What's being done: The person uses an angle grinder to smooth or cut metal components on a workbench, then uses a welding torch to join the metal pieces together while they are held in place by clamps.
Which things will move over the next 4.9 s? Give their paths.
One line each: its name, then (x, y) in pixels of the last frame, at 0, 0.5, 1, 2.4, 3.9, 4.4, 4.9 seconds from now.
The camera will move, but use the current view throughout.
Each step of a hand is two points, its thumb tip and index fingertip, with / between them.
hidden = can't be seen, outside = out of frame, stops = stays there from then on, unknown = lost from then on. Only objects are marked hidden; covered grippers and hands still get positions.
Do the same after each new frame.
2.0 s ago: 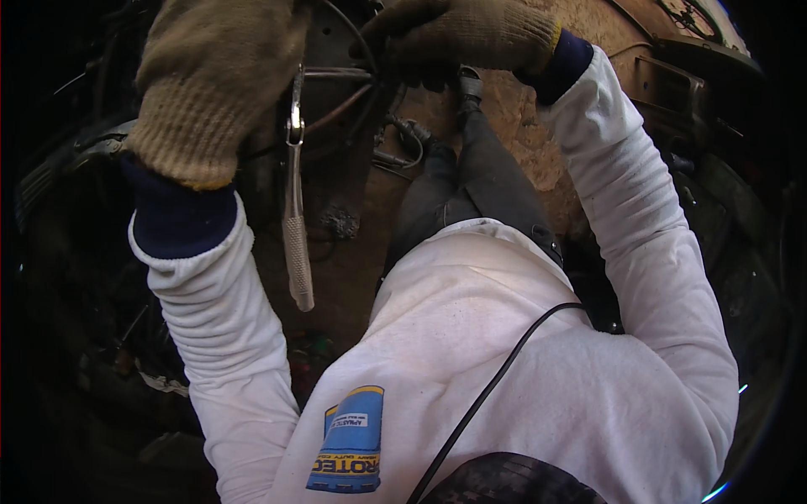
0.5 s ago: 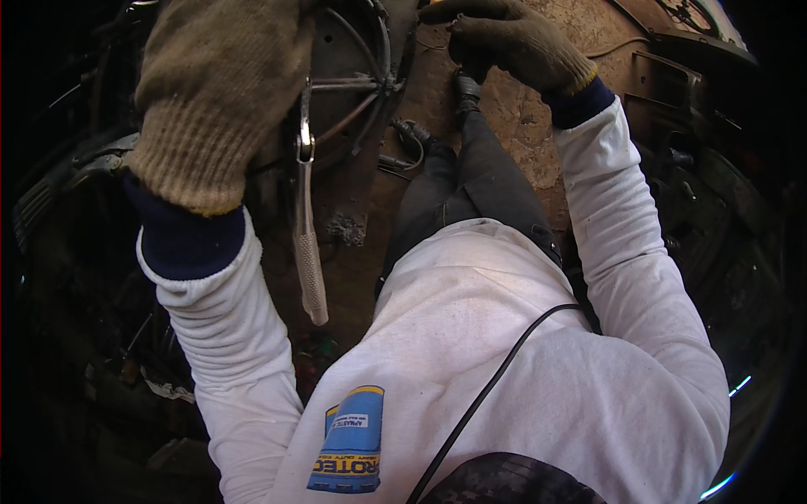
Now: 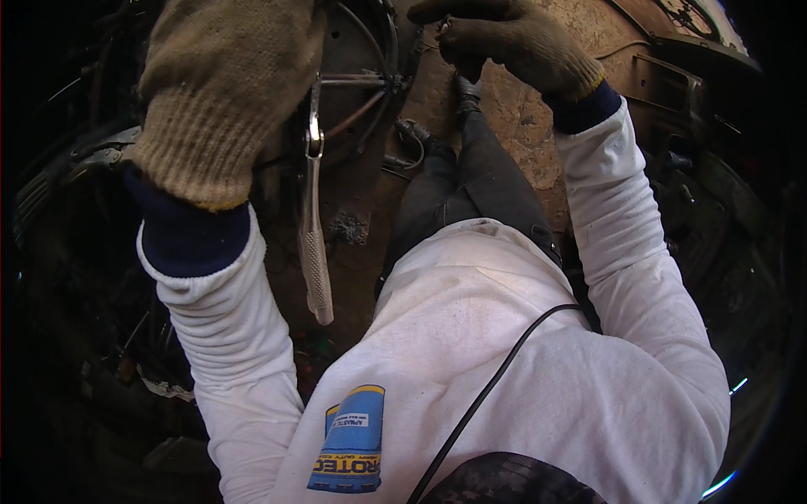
left hand: outside outside (313, 6)/outside (338, 26)/(337, 26) (317, 4)/outside stops
right hand: (445, 38)/(419, 24) (415, 35)/(390, 26) (448, 32)/(421, 17) unknown

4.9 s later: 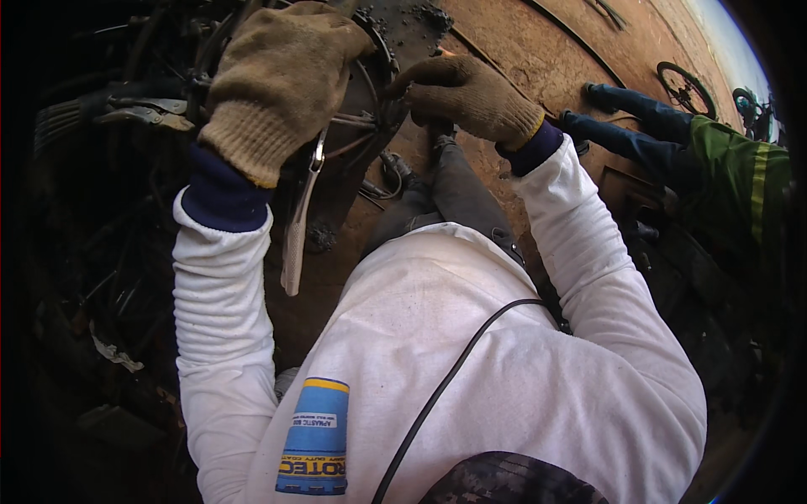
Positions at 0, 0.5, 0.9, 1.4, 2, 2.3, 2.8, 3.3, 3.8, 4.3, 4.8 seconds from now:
left hand: (339, 54)/(365, 39) (339, 53)/(365, 41) (338, 50)/(363, 39) (342, 50)/(366, 38) (344, 52)/(370, 41) (345, 53)/(368, 41) (365, 44)/(376, 37) (363, 43)/(375, 39) (364, 42)/(375, 38) (349, 41)/(362, 39) (353, 42)/(367, 38)
right hand: (406, 106)/(390, 96) (409, 75)/(395, 76) (369, 95)/(361, 82) (375, 92)/(367, 86) (505, 59)/(461, 50) (438, 71)/(413, 60) (379, 95)/(374, 97) (382, 94)/(375, 93) (382, 95)/(370, 90) (386, 92)/(374, 88) (379, 88)/(367, 80)

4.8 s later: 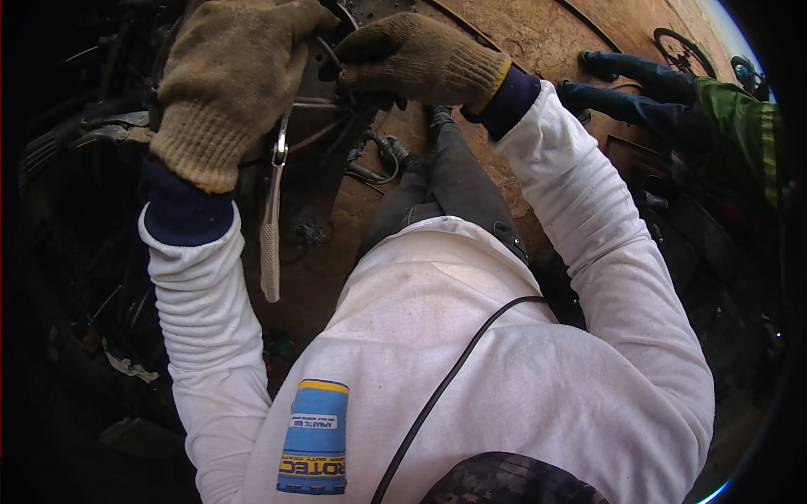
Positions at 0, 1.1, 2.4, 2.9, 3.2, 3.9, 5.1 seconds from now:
left hand: (308, 21)/(325, 14) (298, 30)/(323, 14) (314, 17)/(325, 12) (309, 14)/(313, 18) (298, 16)/(305, 20) (302, 49)/(320, 34) (311, 52)/(309, 50)
right hand: (350, 67)/(338, 60) (345, 66)/(332, 57) (434, 53)/(421, 41) (437, 43)/(421, 33) (453, 22)/(436, 15) outside unknown

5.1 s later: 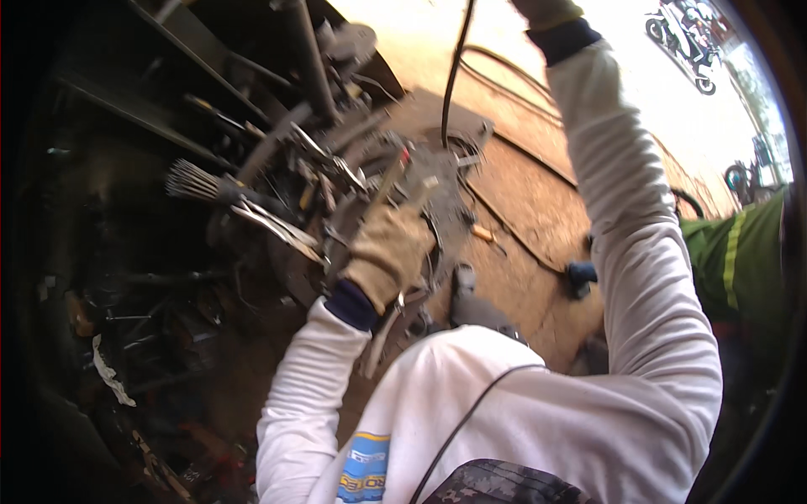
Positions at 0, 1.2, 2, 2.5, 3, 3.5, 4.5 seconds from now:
welding electrode holder: hidden (457, 309) (451, 312) (452, 313) (473, 306) (455, 311) (452, 324)
left hand: (412, 243)/(410, 240) (418, 230)/(428, 225) (417, 231)/(428, 225) (412, 234)/(428, 226) (413, 232)/(427, 222) (420, 234)/(432, 230) (407, 239)/(418, 229)
right hand: outside (459, 332)/(466, 321) (455, 335)/(462, 320) (454, 336)/(460, 317) (460, 332)/(467, 320) (452, 339)/(458, 323) (452, 338)/(453, 326)

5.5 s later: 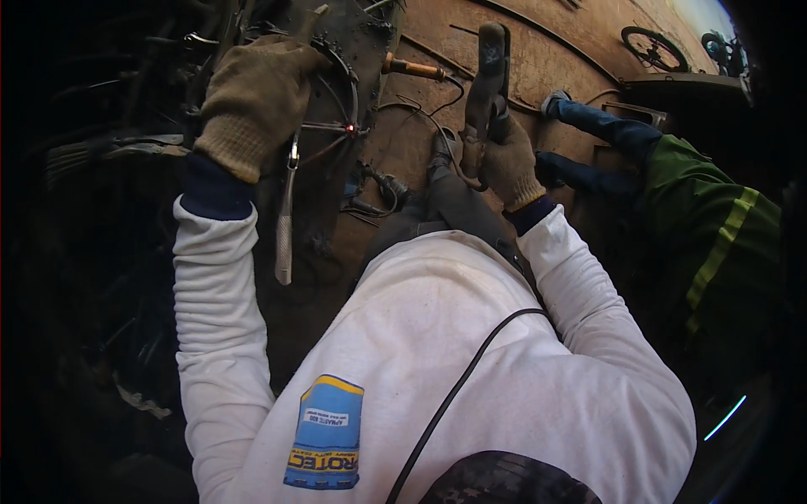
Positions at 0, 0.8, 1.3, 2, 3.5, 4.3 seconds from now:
welding electrode holder: (485, 101) outside outside (319, 16) (318, 24) (323, 26)
left hand: (300, 71)/(317, 57) (304, 94)/(310, 77) (294, 67)/(267, 53) (290, 75)/(271, 68) (282, 60)/(203, 117) (285, 52)/(215, 123)
right hand: (464, 129)/(466, 113) (439, 9)/outside outside outside/(328, 17) outside/(336, 22) (359, 2)/(335, 21)

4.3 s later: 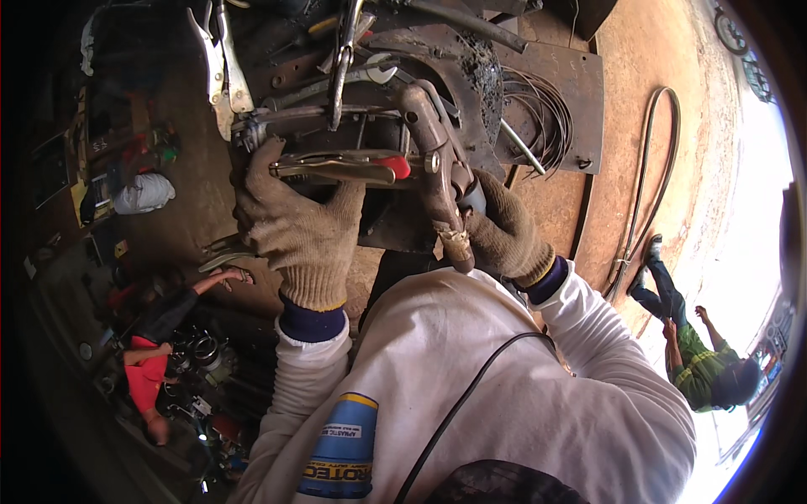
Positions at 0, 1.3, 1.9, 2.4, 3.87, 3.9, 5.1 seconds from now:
left hand: (376, 168)/(272, 142) (361, 170)/(263, 143) (374, 173)/(287, 148) (366, 178)/(278, 153) (356, 182)/(246, 156) (357, 188)/(251, 160) (357, 168)/(233, 150)

